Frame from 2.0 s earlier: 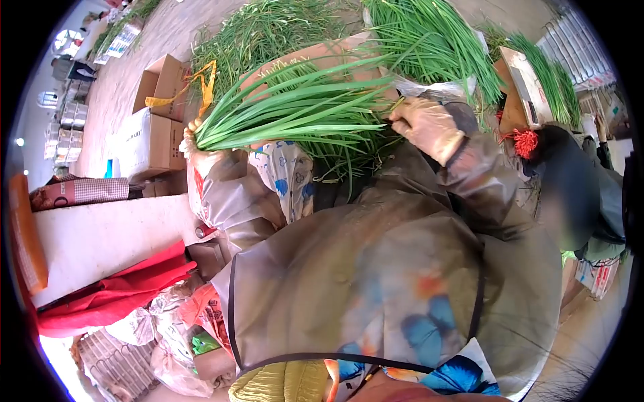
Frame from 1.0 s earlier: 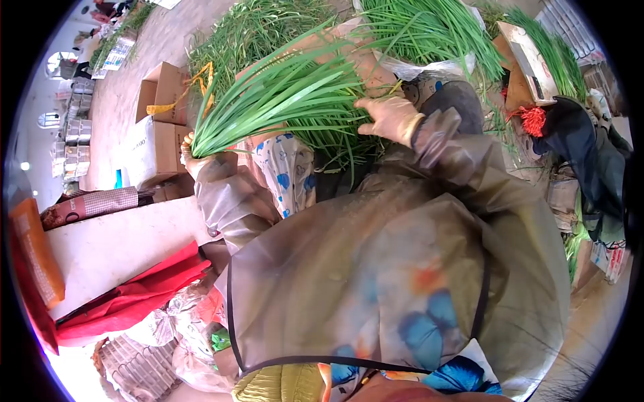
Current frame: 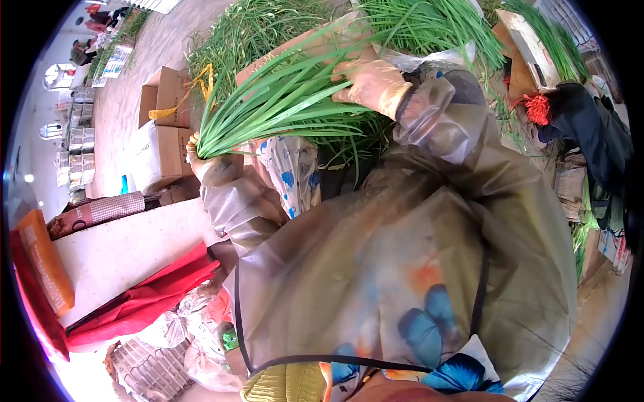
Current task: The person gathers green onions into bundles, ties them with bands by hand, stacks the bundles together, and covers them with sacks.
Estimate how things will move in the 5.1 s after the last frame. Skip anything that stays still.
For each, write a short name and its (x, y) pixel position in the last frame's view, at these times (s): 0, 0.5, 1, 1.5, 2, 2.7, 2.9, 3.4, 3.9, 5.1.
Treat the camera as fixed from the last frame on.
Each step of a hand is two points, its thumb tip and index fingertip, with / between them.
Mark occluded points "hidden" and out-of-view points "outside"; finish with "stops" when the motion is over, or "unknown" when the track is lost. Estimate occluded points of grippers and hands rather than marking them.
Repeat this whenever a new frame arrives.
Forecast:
handful of long green onions: (277, 100) (279, 101) (277, 102) (281, 103) (283, 101) (265, 133) (277, 114) (348, 110) (389, 71) hidden
large bundle of green onions: (347, 143) (347, 143) (347, 143) (347, 143) (347, 143) (347, 143) (347, 143) (347, 143) (313, 82) (295, 88)
left hand: (191, 143)/(193, 142) (193, 148)/(195, 143) (189, 147)/(194, 141) (193, 145)/(198, 140) (193, 142)/(198, 134) (162, 165)/(159, 161) (244, 112)/(237, 101) (225, 125)/(232, 127) (327, 102)/(316, 79) (273, 93)/(258, 97)
right hand: (336, 95)/(338, 75) (364, 42)/(359, 45) (340, 73)/(341, 62) (318, 73)/(326, 67) (332, 103)/(338, 91) (421, 43)/(414, 39) (326, 107)/(311, 55) (356, 133)/(344, 116) (378, 69)/(376, 63) (298, 73)/(307, 56)

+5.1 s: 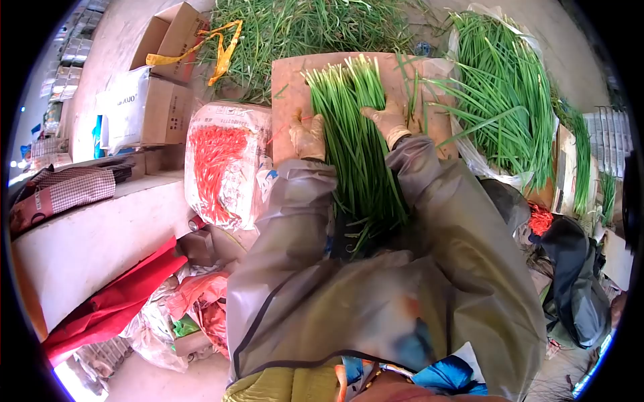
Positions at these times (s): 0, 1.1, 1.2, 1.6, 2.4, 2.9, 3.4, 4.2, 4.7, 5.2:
large bundle of green onions: (357, 136) (347, 127) (347, 128) (361, 151) (354, 138) stops
small bunch of green onions: hidden hidden hidden hidden hidden hidden (495, 86) (418, 272) (377, 279) (363, 266)
left hand: (322, 118)/(299, 112) (348, 106)/(316, 106) (344, 111)/(312, 108) (351, 123)/(306, 109) (418, 190)/(419, 174) (415, 190)/(417, 177) (413, 191)/(414, 175) (399, 308)/(412, 270) (360, 307)/(391, 280) (356, 286)/(375, 251)
right hand: (364, 110)/(380, 90) (339, 128)/(362, 101) (338, 122)/(359, 99) (405, 153)/(408, 128) (487, 56)/(482, 45) (458, 85)/(461, 66) (478, 73)/(491, 59) (551, 172)/(542, 160) (450, 239)/(437, 214) (449, 198)/(446, 192)

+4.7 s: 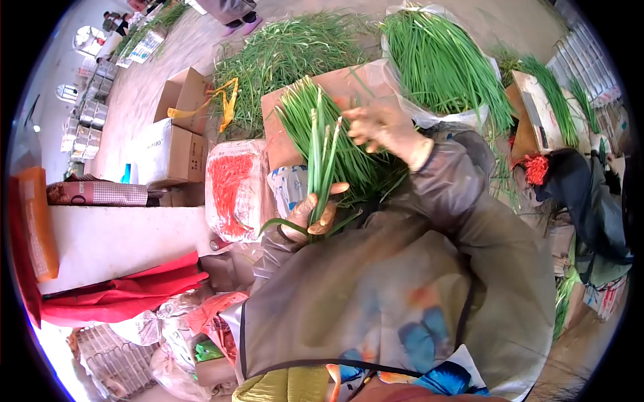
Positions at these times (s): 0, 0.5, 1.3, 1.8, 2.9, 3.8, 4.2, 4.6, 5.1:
small bunch of green onions: (322, 176) (317, 180) (297, 182) (309, 190) (328, 180) (361, 166) (415, 127) (364, 159) (349, 172)
left hand: (311, 196)/(343, 187) (311, 190)/(329, 174) (295, 199)/(316, 183) (301, 188)/(320, 173) (331, 186)/(336, 181) (337, 189)/(338, 173) (348, 187)/(339, 167) (381, 136)/(379, 109) (368, 144)/(378, 134)
right hand: (358, 124)/(351, 120) (365, 115)/(361, 112) (395, 107)/(401, 100) (368, 92)/(360, 97) (325, 146)/(325, 140) (357, 105)/(346, 105) (411, 57)/(409, 54) (351, 101)/(348, 95) (363, 86)/(362, 73)

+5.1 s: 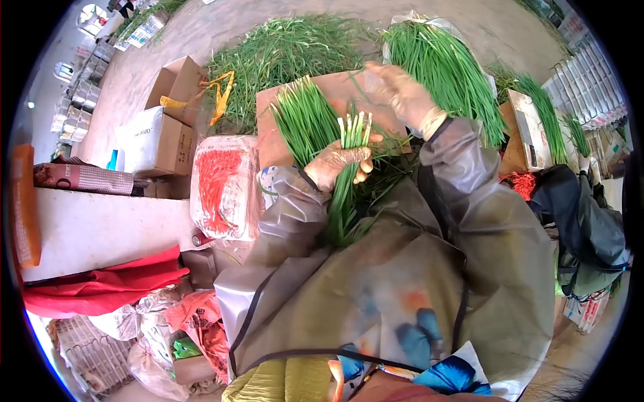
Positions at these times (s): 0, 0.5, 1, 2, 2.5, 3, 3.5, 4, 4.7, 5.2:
large bundle of green onions: (312, 129) (312, 129) (312, 129) (309, 115) (310, 125) (297, 133) (299, 128) (300, 130) (315, 124) (315, 132)
small bunch of green onions: (347, 176) (261, 99) (298, 148) hidden hidden hidden hidden hidden hidden hidden
red tying band: hidden hidden hidden (332, 105) (332, 105) (332, 105) (326, 103) (320, 98) (325, 101) (316, 102)
left hand: (369, 150)/(378, 141) (193, 87)/(200, 81) (271, 121)/(278, 116) (305, 115)/(293, 114) (313, 119)/(282, 124) (273, 138)/(266, 135) (269, 141)/(267, 141) (300, 103)/(302, 103) (320, 104)/(319, 102) (313, 106)/(315, 100)
right hand: (370, 92)/(368, 79) (408, 48)/(397, 46) (295, 155)/(291, 139) (305, 134)/(312, 110) (304, 115)/(320, 104) (292, 125)/(316, 101) (293, 124)/(318, 101) (295, 125)/(316, 102) (323, 114)/(328, 106) (320, 105)/(320, 104)

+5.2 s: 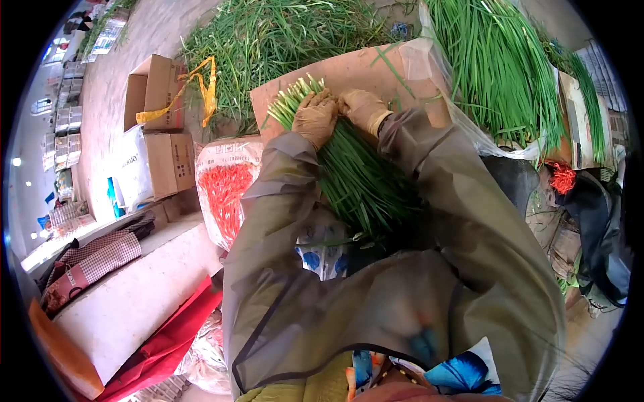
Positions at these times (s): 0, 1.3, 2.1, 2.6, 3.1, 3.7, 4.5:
large bundle of green onions: (347, 159) (346, 159) (347, 157) (352, 155) (352, 154) (360, 155) (352, 156)
right hand: (345, 106)/(344, 104) (342, 111)/(342, 107) (343, 113)/(344, 106) (343, 108)/(341, 108) (341, 110)/(340, 107) (374, 84)/(369, 84) (340, 96)/(343, 92)

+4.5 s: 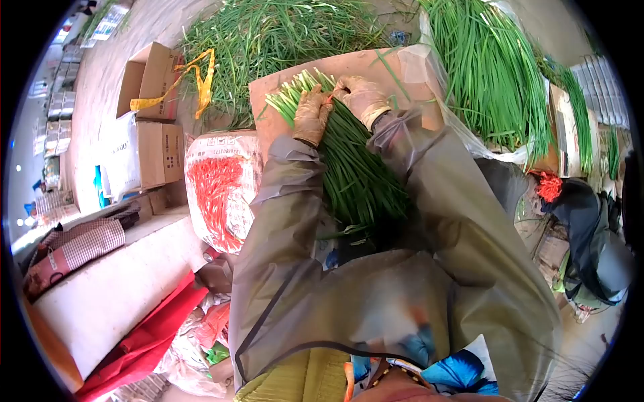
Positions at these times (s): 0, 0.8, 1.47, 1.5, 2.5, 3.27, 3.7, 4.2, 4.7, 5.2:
large bundle of green onions: (347, 151) (348, 153) (333, 156) (332, 155) (330, 157) (330, 155) (330, 156) (329, 150) (332, 152) (420, 196)
red tying band: (329, 99) (349, 108) (327, 110) (326, 110) (325, 100) (322, 103) (314, 108) (301, 121) (303, 111) (311, 156)
left hand: (333, 106)/(332, 94) (342, 113)/(340, 107) (320, 118)/(321, 111) (320, 118)/(321, 111) (319, 107)/(319, 99) (321, 106)/(317, 100) (328, 117)/(318, 101) (351, 153)/(345, 130) (305, 137)/(300, 129) (370, 167)/(399, 147)
right hand: (340, 91)/(343, 88) (354, 108)/(356, 100) (329, 100)/(324, 99) (328, 103)/(322, 100) (324, 105)/(324, 104) (325, 107)/(324, 104) (317, 103)/(317, 104) (304, 88)/(307, 90) (328, 142)/(329, 124) (391, 174)/(369, 118)

